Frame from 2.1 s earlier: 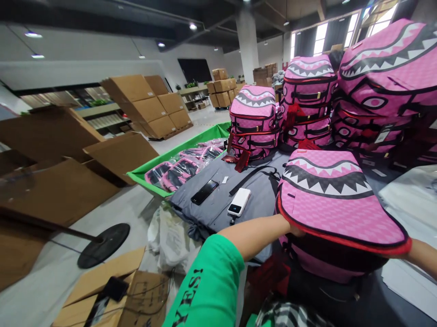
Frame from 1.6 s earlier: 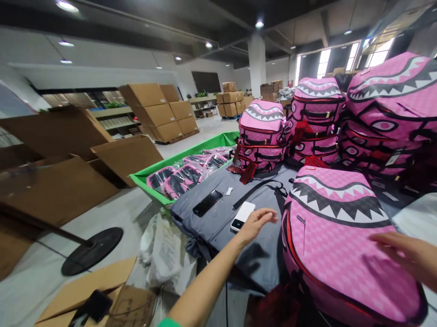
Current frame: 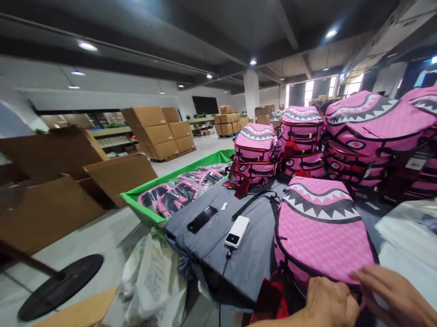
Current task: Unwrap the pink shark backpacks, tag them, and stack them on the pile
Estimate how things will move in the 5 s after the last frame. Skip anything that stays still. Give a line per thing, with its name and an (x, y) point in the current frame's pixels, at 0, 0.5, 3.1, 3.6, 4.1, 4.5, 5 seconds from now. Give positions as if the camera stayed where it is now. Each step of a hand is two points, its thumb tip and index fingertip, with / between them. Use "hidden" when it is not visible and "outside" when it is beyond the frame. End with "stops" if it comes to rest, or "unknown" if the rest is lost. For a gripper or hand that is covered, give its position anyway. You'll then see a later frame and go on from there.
pink shark backpack: (322, 236) (343, 247) (320, 240) stops
left hand: (354, 302)/(352, 309) (354, 307)/(355, 294) unknown
right hand: (356, 278)/(340, 263) (423, 301)/(415, 302) (384, 309)/outside outside outside outside outside/(339, 310)

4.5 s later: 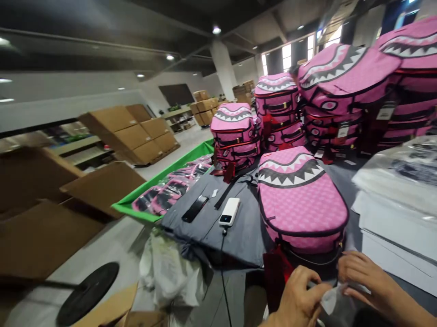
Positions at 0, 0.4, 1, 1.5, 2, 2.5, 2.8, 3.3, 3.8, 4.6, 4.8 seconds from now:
pink shark backpack: (300, 200) (300, 200) (300, 200) (300, 200) (300, 200) (300, 200) (300, 204) (300, 202) (300, 184) (297, 192) (297, 189)
thin white wrapping sheet: (339, 302) (304, 273) (294, 261) (316, 275) (329, 266) (321, 265) (314, 261) (316, 259) (310, 217) (299, 228) (306, 232)
left hand: (328, 302)/(334, 291) (286, 248)/(286, 263) (318, 274)/(318, 272) (313, 267)/(315, 263) (312, 268)/(316, 260) (312, 265)/(313, 263) (304, 264)/(310, 260) (307, 264)/(304, 258) (297, 220)/(283, 212) (283, 216)/(279, 223) (289, 229)/(285, 234)
right hand: (340, 288)/(340, 284) (319, 263)/(315, 251) (333, 267)/(314, 254) (334, 274)/(328, 257) (336, 237)/(340, 243) (342, 260)/(331, 252) (341, 260)/(334, 257) (335, 251)/(340, 261) (330, 206)/(339, 208) (323, 225)/(320, 228) (327, 221)/(324, 228)

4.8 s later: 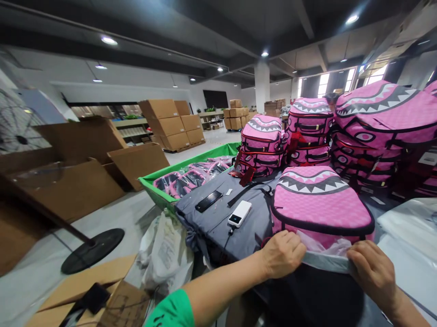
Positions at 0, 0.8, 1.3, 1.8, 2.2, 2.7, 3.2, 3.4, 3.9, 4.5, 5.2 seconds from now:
pink shark backpack: (320, 211) (315, 219) (317, 219) (316, 220) (315, 221) (316, 222) (322, 227) (322, 226) (328, 226) (330, 231) (320, 225)
thin white wrapping sheet: (325, 256) (318, 281) (314, 278) (311, 281) (310, 284) (327, 290) (346, 299) (350, 299) (337, 298) (360, 309) (370, 307)
left hand: (304, 249)/(299, 254) (298, 268)/(295, 259) (294, 280)/(288, 280) (290, 285)/(284, 279) (295, 296)/(289, 287) (324, 302)/(311, 303) (344, 321)/(327, 304) (356, 324)/(333, 304) (315, 285)/(322, 283) (359, 317)/(343, 310) (342, 312)/(351, 318)
right hand: (350, 253)/(345, 260) (342, 278)/(332, 277) (338, 274)/(331, 279) (339, 274)/(338, 288) (351, 301)/(331, 294) (343, 286)/(344, 287) (368, 279)/(363, 286) (372, 278)/(364, 285) (354, 302)/(354, 304) (365, 296)/(357, 292) unknown

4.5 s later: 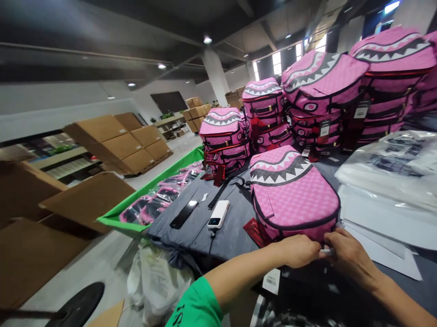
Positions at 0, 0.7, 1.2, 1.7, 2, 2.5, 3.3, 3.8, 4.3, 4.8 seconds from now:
pink shark backpack: (294, 198) (285, 196) (285, 197) (292, 198) (293, 199) (292, 199) (292, 198) (293, 200) (296, 198) (297, 196)
thin white wrapping sheet: (325, 252) (338, 246) (339, 248) (338, 251) (340, 250) (345, 246) (337, 250) (339, 248) (316, 257) (313, 257)
piece of clear tape: hidden hidden outside (334, 266) (329, 262) hidden hidden hidden hidden hidden
left hand: (325, 258)/(316, 257) (315, 259)/(322, 261) (315, 259)/(319, 261) (322, 265)/(318, 263) (328, 273)/(317, 264) (329, 259)/(330, 263) (331, 258)/(330, 260) (311, 265)/(322, 256) (302, 251)/(298, 250) (308, 251)/(302, 255)
right hand: (326, 241)/(320, 240) outside outside (337, 264)/(333, 273) (332, 259)/(328, 269) (325, 255)/(324, 255) (324, 253)/(321, 256) (332, 271)/(326, 252) (331, 265)/(324, 255) (326, 265)/(327, 255)

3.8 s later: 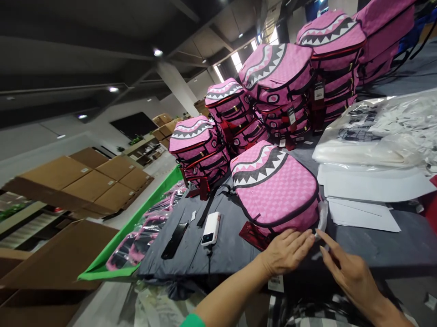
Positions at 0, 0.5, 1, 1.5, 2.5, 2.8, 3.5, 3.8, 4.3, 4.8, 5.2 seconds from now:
pink shark backpack: (274, 193) (276, 190) (277, 188) (278, 186) (292, 184) (262, 200) (270, 196) (268, 197) stops
thin white wrapping sheet: (320, 227) (302, 243) (301, 244) (301, 243) (227, 264) stops
left hand: (305, 250)/(312, 238) (294, 239)/(292, 239) (299, 238)/(296, 243) (296, 244)/(299, 244) (265, 206)/(254, 198) unknown

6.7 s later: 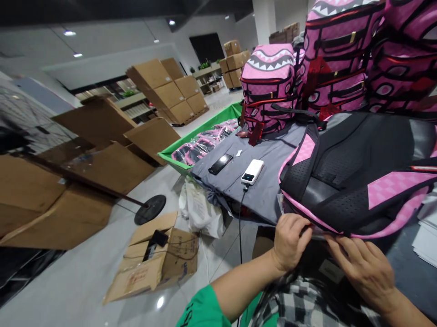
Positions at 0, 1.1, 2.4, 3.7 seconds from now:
pink shark backpack: (358, 177) (348, 169) (351, 167) (351, 167)
black hang tag with barcode: (331, 271) (331, 271) (321, 250) (352, 257)
left hand: (310, 232)/(313, 231) (326, 233)/(319, 233) (321, 242)/(318, 227) (353, 265)/(368, 268)
right hand: (342, 247)/(325, 237) (339, 235)/(322, 226) (335, 242)/(335, 240) outside

